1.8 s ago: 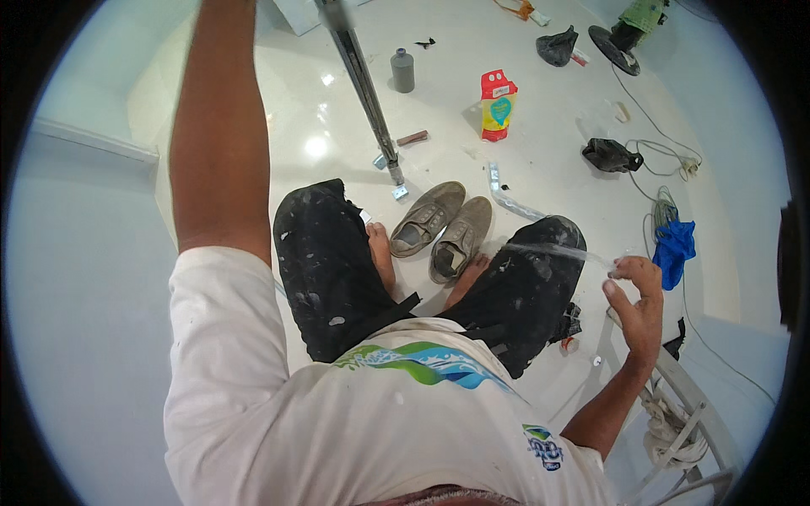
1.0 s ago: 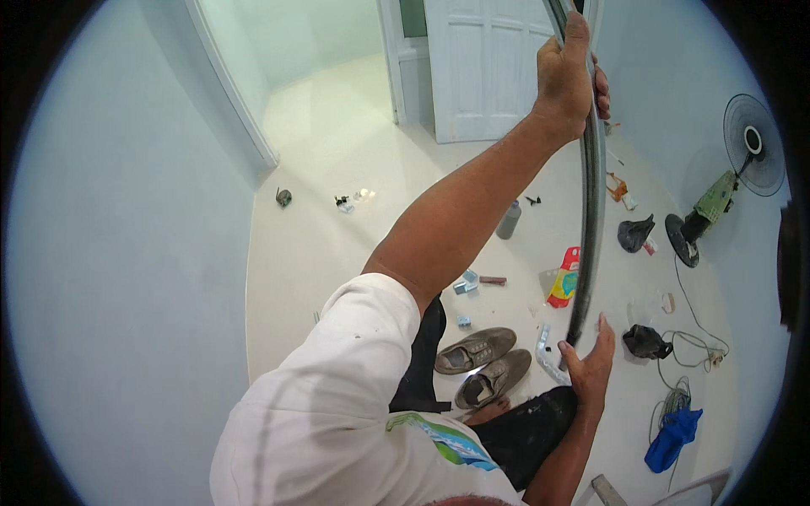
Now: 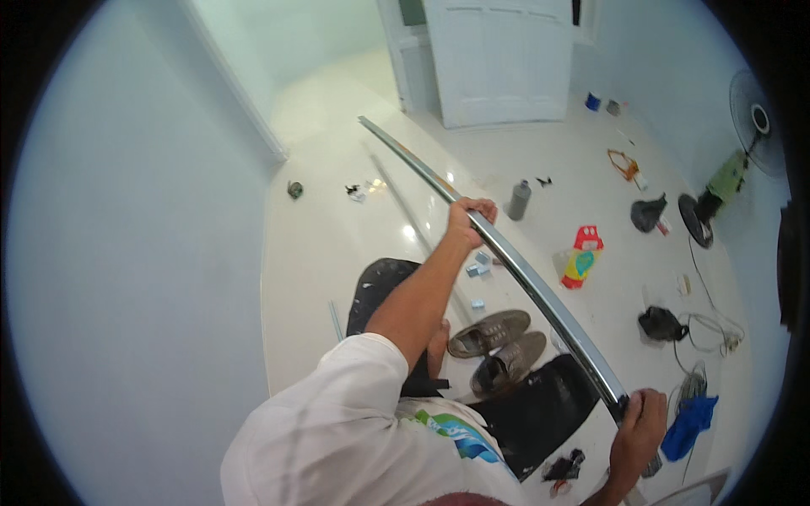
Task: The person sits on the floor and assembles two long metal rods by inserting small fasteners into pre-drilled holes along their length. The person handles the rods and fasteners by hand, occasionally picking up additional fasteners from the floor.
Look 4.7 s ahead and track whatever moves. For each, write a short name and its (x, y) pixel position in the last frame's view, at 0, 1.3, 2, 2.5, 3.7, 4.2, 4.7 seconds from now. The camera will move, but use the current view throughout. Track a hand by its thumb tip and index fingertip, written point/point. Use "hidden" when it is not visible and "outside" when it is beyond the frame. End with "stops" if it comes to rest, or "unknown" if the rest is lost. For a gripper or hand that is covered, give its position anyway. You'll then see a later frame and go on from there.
long silver metal rods: (481, 225) (484, 275) (540, 314) (528, 313) (502, 297) (509, 303) (510, 303)
utility knife with blue slider: hidden (558, 464) (544, 459) (536, 461) hidden (650, 484) (628, 476)
plastic wrapper with barcode label and black tape: (629, 424) (583, 398) (609, 413) (603, 417) (592, 406) (602, 419) (602, 419)
left hand: (472, 197)/(479, 200) (469, 217)/(450, 201) (573, 388)/(593, 370) (564, 388)/(587, 374) (552, 382)/(552, 354) (558, 381)/(561, 354) (577, 387)/(590, 383)
right hand: (632, 402)/(638, 403) (669, 496)/(674, 492) (513, 456)/(517, 458) (520, 464)/(529, 468) (612, 445)/(611, 415) outside/(655, 493) (610, 488)/(616, 488)

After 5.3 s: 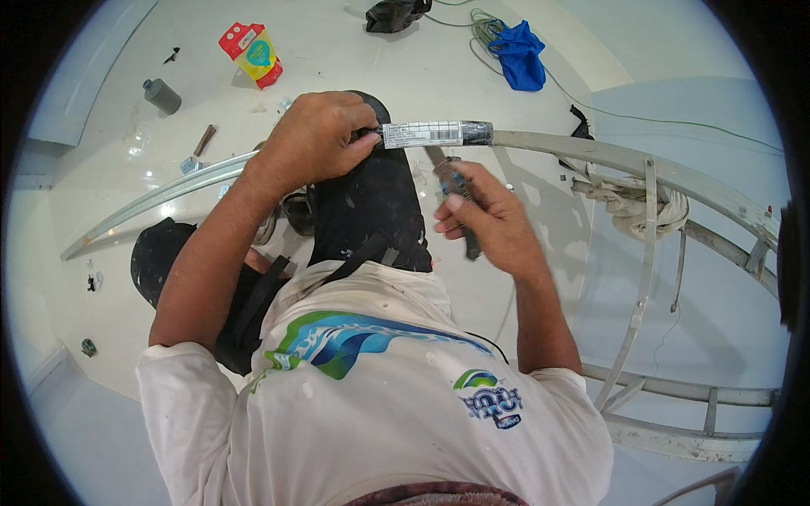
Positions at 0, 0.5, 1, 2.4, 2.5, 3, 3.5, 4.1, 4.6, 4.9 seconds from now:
long silver metal rods: (213, 175) (217, 172) (225, 172) (204, 178) (203, 176) (173, 189) (171, 194) (203, 175) stops
utility knife with blue slider: (456, 196) (419, 219) (413, 207) (503, 137) (505, 132) (415, 155) (424, 141) (435, 126) (396, 142) (355, 143)
plastic wrapper with barcode label and black tape: (424, 133) (424, 132) (428, 132) (444, 125) (439, 128) (435, 121) (429, 117) (410, 120) (417, 124) (418, 123)
left hand: (368, 137)/(367, 126) (372, 138)/(370, 129) (372, 129)/(368, 123) (400, 109)/(395, 114) (395, 109)/(390, 114) (386, 126)/(372, 129) (390, 123)/(377, 124) (349, 149)/(364, 136) (347, 156)/(347, 130) (343, 159)/(349, 123)
right hand: (453, 195)/(447, 180) (419, 173)/(404, 169) (411, 177)/(405, 167) (474, 144)/(491, 126) (474, 141)/(491, 122) (434, 169)/(443, 156) (468, 160)/(470, 147) (440, 144)/(463, 115) (426, 151)/(442, 144) (396, 144)/(418, 153)

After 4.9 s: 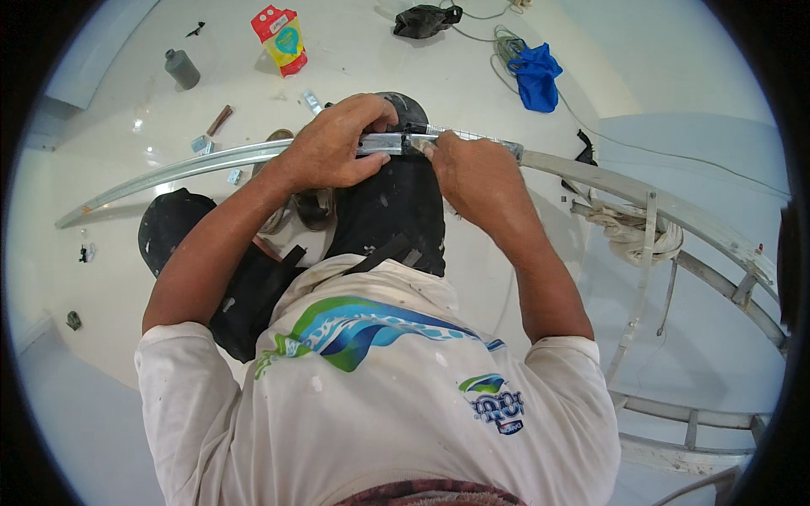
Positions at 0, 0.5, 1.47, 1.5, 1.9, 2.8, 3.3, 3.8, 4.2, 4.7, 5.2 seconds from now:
long silver metal rods: (234, 157) (236, 157) (244, 176) (243, 176) (232, 156) (219, 145) (218, 139) (308, 147) (305, 151) (307, 153) (327, 146)
utility knife with blue slider: (425, 147) (462, 175) (430, 140) (431, 141) (451, 116) (559, 100) (503, 138) (521, 157) (512, 155) (476, 160) (473, 165)
plastic wrapper with barcode label and black tape: (456, 134) (421, 130) (399, 159) (398, 159) (413, 117) (448, 109) (470, 108) (451, 133) (455, 142) (434, 147) (441, 148)
left hand: (378, 157)/(389, 123) (389, 148)/(395, 120) (391, 127)/(381, 125) (391, 127)/(379, 126) (403, 126)/(389, 125) (427, 115)/(408, 97) (444, 94)/(415, 110) (434, 108)/(388, 135) (453, 160)/(440, 120) (439, 170)/(427, 141) (434, 166)/(440, 141)
right hand: (433, 151)/(449, 162) (435, 115)/(438, 148) (423, 156)/(441, 147) (424, 156)/(441, 147) (431, 125)/(453, 126) (531, 99)/(533, 100) (519, 156)/(517, 146) (494, 156)/(493, 138) (487, 160)/(484, 150) (462, 157)/(478, 156) (471, 162)/(475, 163)

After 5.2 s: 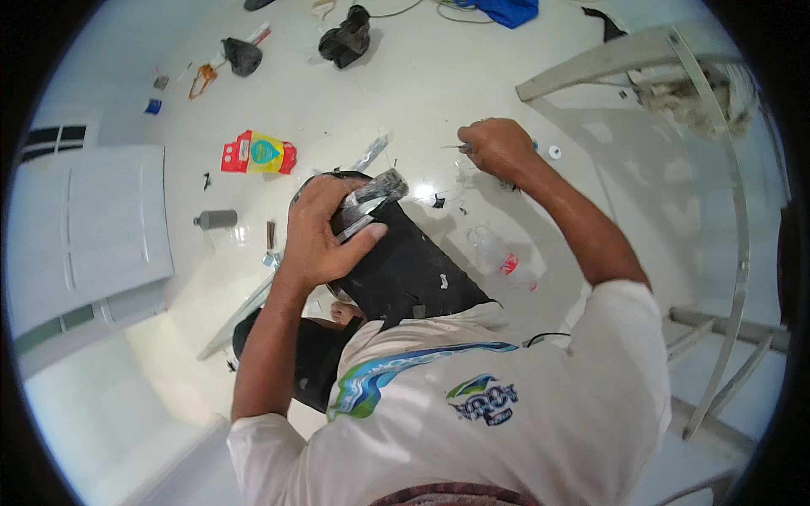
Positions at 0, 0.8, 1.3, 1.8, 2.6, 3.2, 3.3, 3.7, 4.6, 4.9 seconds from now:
long silver metal rods: (263, 292) (211, 343) (243, 304) (242, 307) (307, 259) (307, 256) (302, 263) (364, 190) (248, 246) (259, 250)
utility knife with blue slider: (467, 148) (423, 198) (457, 171) (501, 153) (436, 196) (440, 181) (432, 180) (435, 200) (514, 178) (520, 194)
plastic wrapper with barcode label and black tape: (371, 197) (387, 176) (399, 181) (401, 186) (385, 194) (405, 183) (395, 179) (363, 249) (489, 212) (487, 219)
left hand: (375, 221)/(366, 192) (371, 185)/(367, 173) (380, 174)/(377, 167) (378, 187)/(386, 169) (410, 153)/(415, 158) (397, 192)/(391, 171) (397, 214)/(389, 183) (393, 230)/(358, 188) (308, 132)/(320, 160) (321, 133)/(335, 175)
right hand: (461, 147)/(469, 143) (392, 200)/(402, 175) (448, 181)/(453, 164) (501, 151)/(509, 140) (400, 189)/(423, 179) (401, 200)/(410, 163) (392, 203)/(403, 176) (390, 205)/(401, 207) (508, 190)/(516, 179) (511, 202)/(527, 194)

